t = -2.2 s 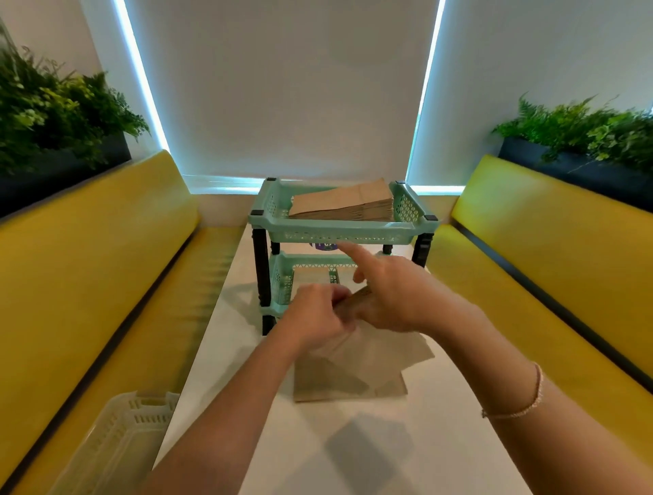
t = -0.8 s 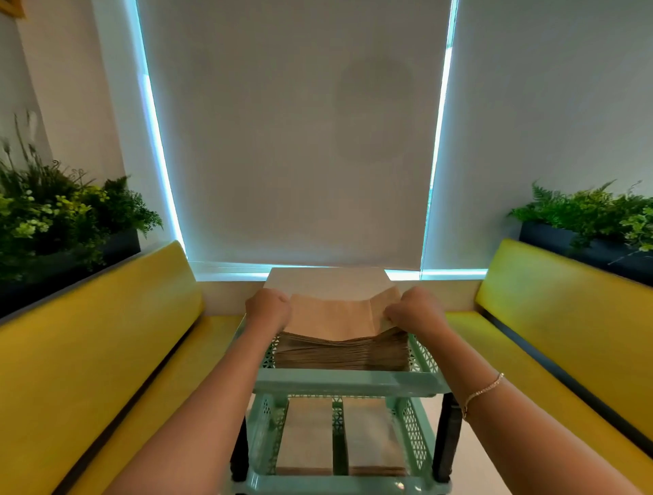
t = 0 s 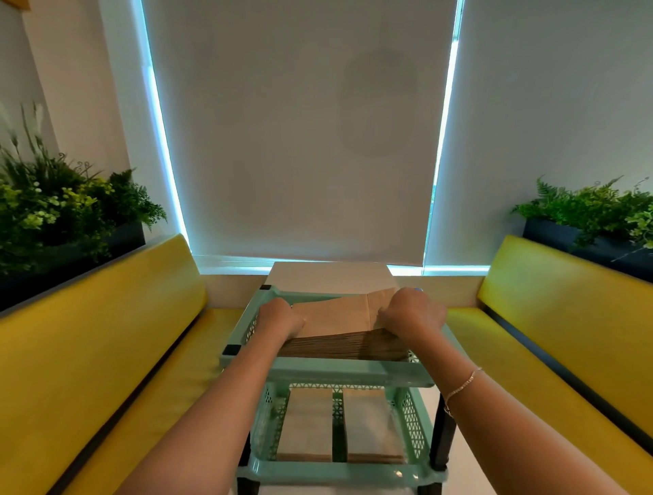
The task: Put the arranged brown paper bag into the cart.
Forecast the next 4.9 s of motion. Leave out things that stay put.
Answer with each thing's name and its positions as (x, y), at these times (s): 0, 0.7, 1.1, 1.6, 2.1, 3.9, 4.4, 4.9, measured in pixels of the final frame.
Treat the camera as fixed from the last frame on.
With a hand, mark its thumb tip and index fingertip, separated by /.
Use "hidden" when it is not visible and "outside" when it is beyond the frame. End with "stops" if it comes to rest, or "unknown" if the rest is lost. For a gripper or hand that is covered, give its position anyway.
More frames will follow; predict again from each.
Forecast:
flat brown paper bag: outside outside outside outside outside (350, 314) (348, 319) hidden
thick stack of large brown paper bags: (343, 345) (343, 345) (343, 345) (343, 345) (343, 345) (343, 345) (350, 335) (347, 330)
left hand: (300, 316)/(289, 320) outside outside outside outside (320, 320)/(307, 322) (317, 325)/(308, 330) (320, 324)/(307, 325)
right hand: (390, 305)/(396, 307) outside/(412, 492) outside outside outside (388, 316)/(393, 327) (368, 301)/(384, 322) (359, 299)/(377, 322)

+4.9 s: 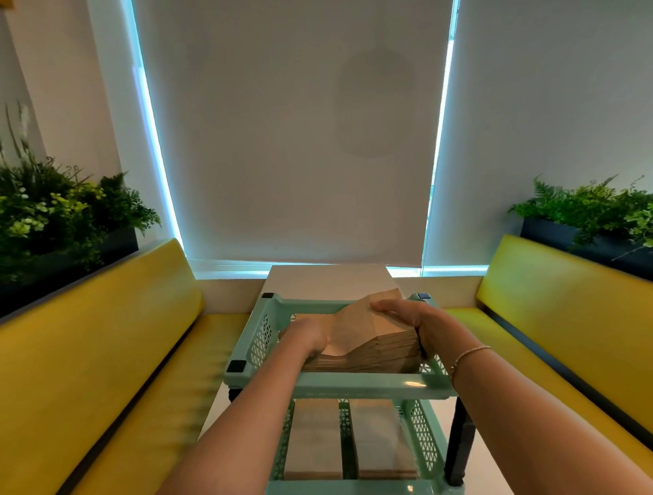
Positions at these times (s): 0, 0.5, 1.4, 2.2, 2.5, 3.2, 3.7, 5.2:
thick stack of large brown paper bags: (357, 341) (355, 340) (355, 330) (362, 335) (358, 334) (358, 338) (351, 332) (344, 296)
left hand: (326, 333)/(312, 334) (323, 335)/(311, 334) (323, 330)/(292, 292) (375, 341)/(364, 290) (373, 343)/(364, 289) (367, 343)/(363, 294) (308, 335)/(295, 304) (302, 284)/(303, 287)
right hand: (367, 307)/(386, 331) (366, 310)/(383, 326) (388, 362)/(379, 324) (422, 262)/(390, 294) (422, 263)/(384, 291) (370, 334)/(374, 272) (402, 339)/(389, 297) (378, 286)/(374, 295)

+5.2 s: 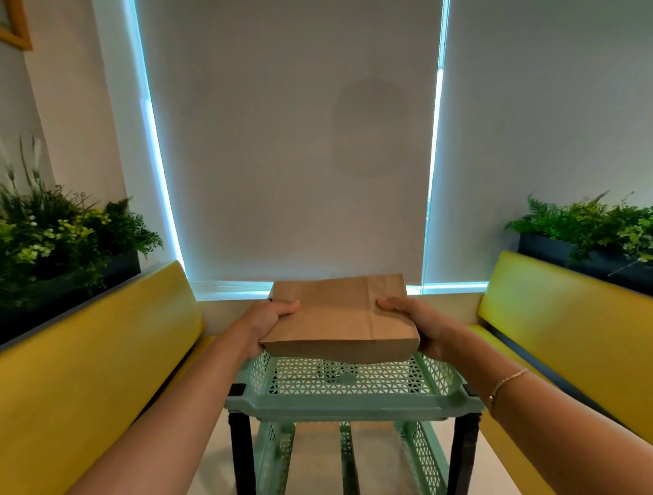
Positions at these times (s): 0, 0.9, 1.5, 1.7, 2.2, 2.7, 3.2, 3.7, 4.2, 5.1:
thick stack of large brown paper bags: (341, 318) (360, 318) (348, 325) (343, 320) (349, 321) (347, 342) (350, 349) stops
left hand: (301, 306)/(302, 309) (285, 332)/(294, 262) (309, 315)/(302, 294) (310, 311)/(301, 297) (319, 312)/(307, 301) (314, 355)/(292, 309) (354, 358)/(347, 296) (349, 353)/(349, 300) (353, 357)/(347, 300) (344, 353)/(335, 324)
right hand: (374, 307)/(371, 315) (403, 320)/(403, 332) (387, 300)/(389, 334) (419, 262)/(381, 297) (399, 347)/(382, 298) (400, 372)/(389, 322) (397, 355)/(392, 294) (355, 353)/(356, 279) (402, 262)/(388, 294) (390, 368)/(409, 286)

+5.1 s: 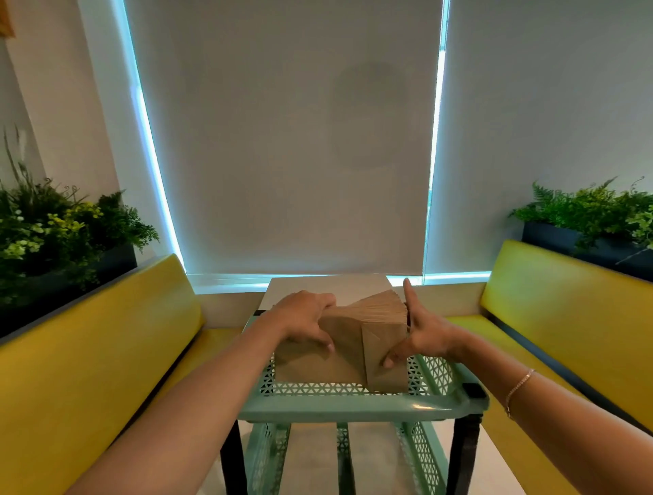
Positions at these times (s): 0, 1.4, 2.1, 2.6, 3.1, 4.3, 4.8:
thick stack of large brown paper bags: (344, 345) (325, 319) (348, 354) stops
left hand: (338, 350)/(329, 320) (287, 310)/(274, 297) (305, 345)/(298, 343) (308, 332)/(290, 336) (322, 322)/(315, 330) (325, 483)/(298, 476) (330, 462)/(297, 455)
right hand: (386, 366)/(407, 279) (368, 325)/(372, 320) (380, 330)/(393, 343) (381, 323)/(394, 338) (360, 334)/(371, 326) (343, 450)/(341, 444) (365, 454)/(364, 447)

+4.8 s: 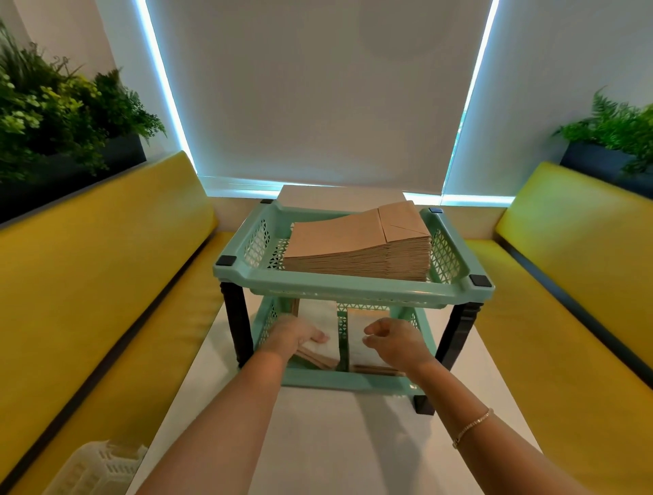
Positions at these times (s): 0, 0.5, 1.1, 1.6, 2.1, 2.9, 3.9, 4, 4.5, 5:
stack of small brown paper bags: (317, 335) (342, 384) (341, 476) (340, 463) (342, 458) (345, 447) (310, 334) stops
left hand: (331, 339)/(302, 332) (327, 422)/(322, 385) (330, 490)/(296, 429) outside/(301, 441) (309, 482)/(320, 424) (325, 486)/(318, 430) (300, 338)/(290, 334) (296, 337)/(290, 338) (306, 325)/(301, 313) (368, 356)/(358, 357)
right hand: (364, 334)/(364, 330) (361, 360)/(382, 324) (371, 494)/(377, 454) (354, 486)/(372, 445) (370, 449)/(383, 431) outside/(341, 444) (321, 337)/(323, 340) (319, 334)/(322, 342) (344, 323)/(346, 331) (374, 342)/(379, 348)

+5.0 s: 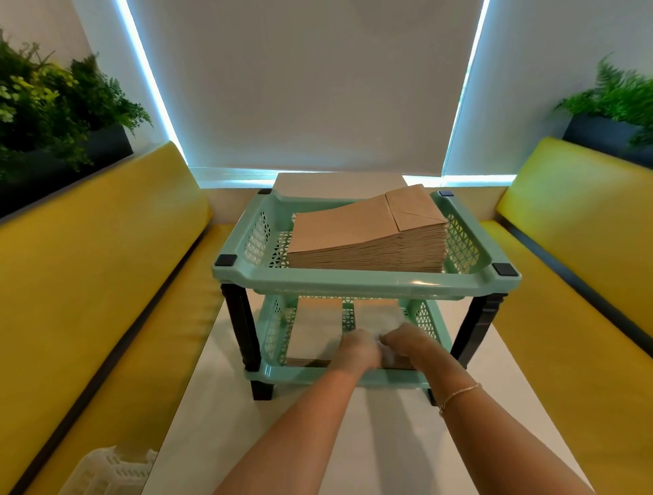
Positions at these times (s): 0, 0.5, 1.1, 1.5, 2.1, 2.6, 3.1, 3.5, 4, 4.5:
stack of small brown paper bags: (381, 328) (384, 329) (384, 341) (376, 444) (362, 458) (365, 470) (368, 442) (381, 357) (390, 325) (382, 329)
left hand: (381, 350)/(369, 351) (366, 342)/(363, 346) (396, 354)/(364, 349) (371, 485)/(338, 431) (344, 468)/(329, 427) (347, 489)/(328, 463) (343, 423)/(330, 394) (384, 393)/(349, 340) (386, 333)/(382, 324) (376, 342)/(362, 331)
right hand: (385, 334)/(390, 339) (376, 332)/(388, 344) (376, 338)/(381, 341) outside/(380, 438) outside/(396, 462) (398, 491)/(405, 451) (397, 460)/(392, 427) (386, 386)/(393, 366) (399, 327)/(398, 330) (396, 331)/(400, 335)

